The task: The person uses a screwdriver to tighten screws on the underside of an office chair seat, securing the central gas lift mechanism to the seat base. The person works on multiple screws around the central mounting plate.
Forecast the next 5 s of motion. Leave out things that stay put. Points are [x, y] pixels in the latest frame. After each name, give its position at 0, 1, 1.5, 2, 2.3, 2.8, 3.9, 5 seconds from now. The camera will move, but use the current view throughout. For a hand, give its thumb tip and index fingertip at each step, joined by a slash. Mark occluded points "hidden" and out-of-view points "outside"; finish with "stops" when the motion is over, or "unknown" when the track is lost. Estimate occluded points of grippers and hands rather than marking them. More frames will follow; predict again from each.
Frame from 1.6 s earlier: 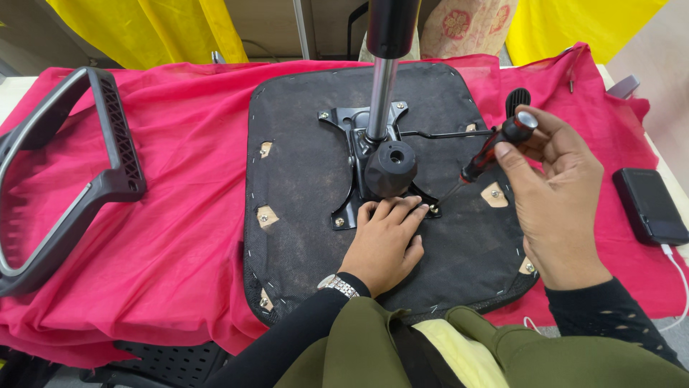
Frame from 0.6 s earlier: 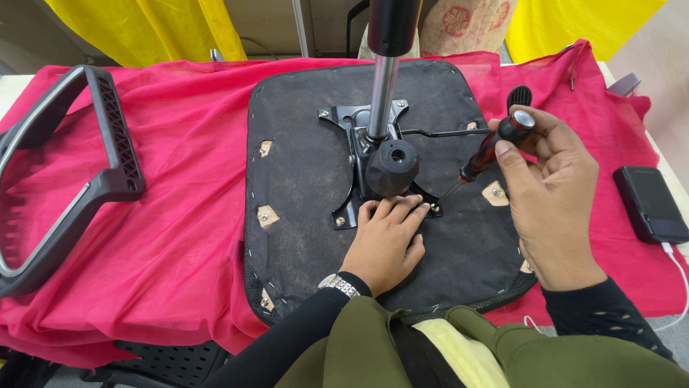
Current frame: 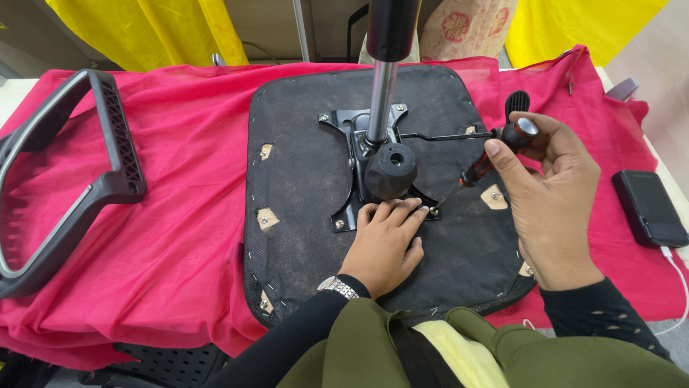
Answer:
right hand: [491, 145]/[512, 115] [485, 145]/[497, 115] [498, 149]/[507, 115] [498, 153]/[527, 109] [494, 153]/[522, 123] [498, 157]/[522, 121] [495, 147]/[511, 113] [497, 152]/[521, 123]

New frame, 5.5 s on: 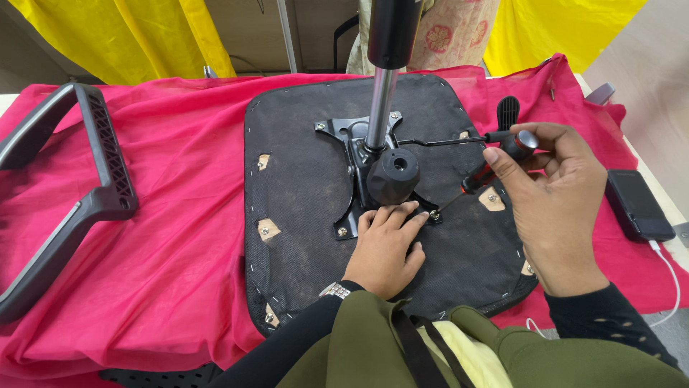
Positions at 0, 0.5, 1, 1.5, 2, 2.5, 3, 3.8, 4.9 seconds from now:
right hand: [489, 153]/[516, 127] [490, 151]/[515, 118] [493, 149]/[509, 112] [486, 144]/[503, 109] [495, 146]/[515, 106] [499, 147]/[514, 109] [503, 144]/[516, 109] [504, 141]/[519, 111] [509, 141]/[521, 107]

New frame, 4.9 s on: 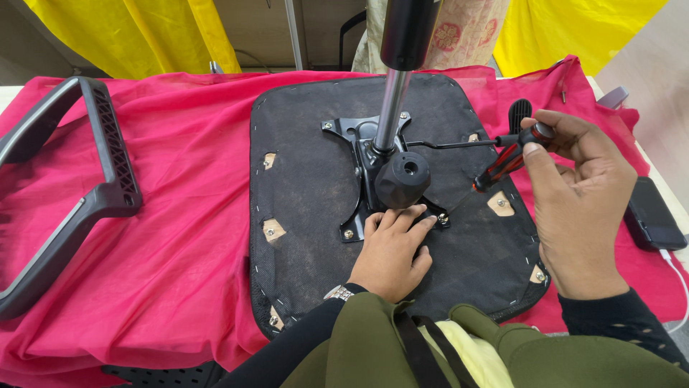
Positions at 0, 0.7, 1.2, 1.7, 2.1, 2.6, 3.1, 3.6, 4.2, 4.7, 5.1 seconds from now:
right hand: [527, 148]/[541, 113] [532, 150]/[548, 116] [537, 150]/[552, 117] [543, 151]/[561, 119] [539, 157]/[554, 122] [538, 161]/[552, 128] [514, 157]/[534, 121] [509, 150]/[523, 116] [522, 154]/[532, 119] stops

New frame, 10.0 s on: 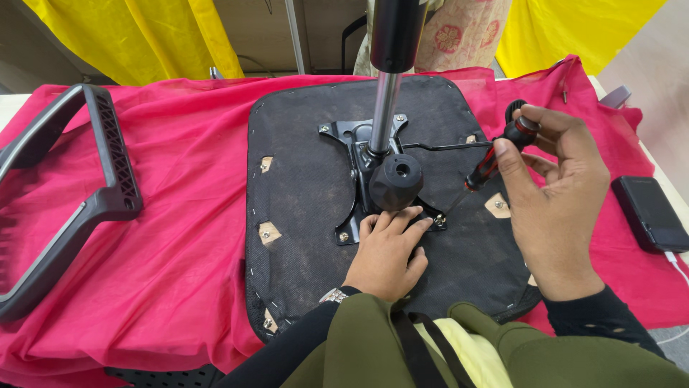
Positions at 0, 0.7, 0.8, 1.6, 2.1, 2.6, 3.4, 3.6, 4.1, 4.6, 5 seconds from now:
right hand: [503, 146]/[524, 115] [504, 142]/[518, 115] [514, 149]/[525, 116] [498, 144]/[516, 122] [502, 146]/[523, 121] [504, 150]/[522, 126] [492, 144]/[509, 123] [505, 149]/[522, 119] [501, 152]/[520, 126] [506, 152]/[529, 118] [509, 147]/[528, 127]

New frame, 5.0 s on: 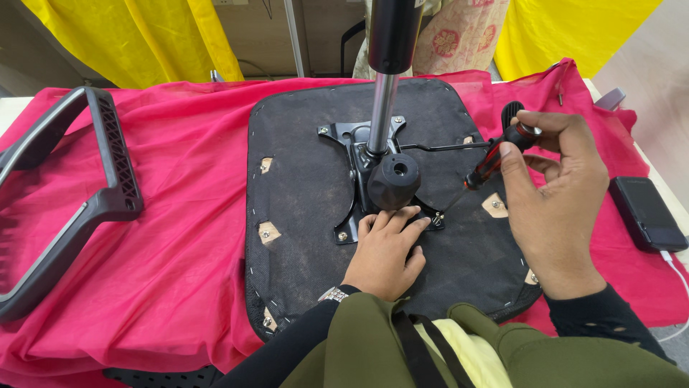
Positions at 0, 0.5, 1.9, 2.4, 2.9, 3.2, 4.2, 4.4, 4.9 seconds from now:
red and black screwdriver: [488, 168] [487, 170] [486, 169] [487, 169] [478, 174] [497, 163] [485, 209] [474, 208] [470, 201]
right hand: [502, 144]/[520, 124] [508, 153]/[526, 128] [508, 151]/[521, 121] [509, 150]/[524, 122] [502, 162]/[524, 129] [532, 148]/[563, 121] [498, 236]/[524, 228] [483, 238]/[497, 227] [435, 219]/[426, 209]

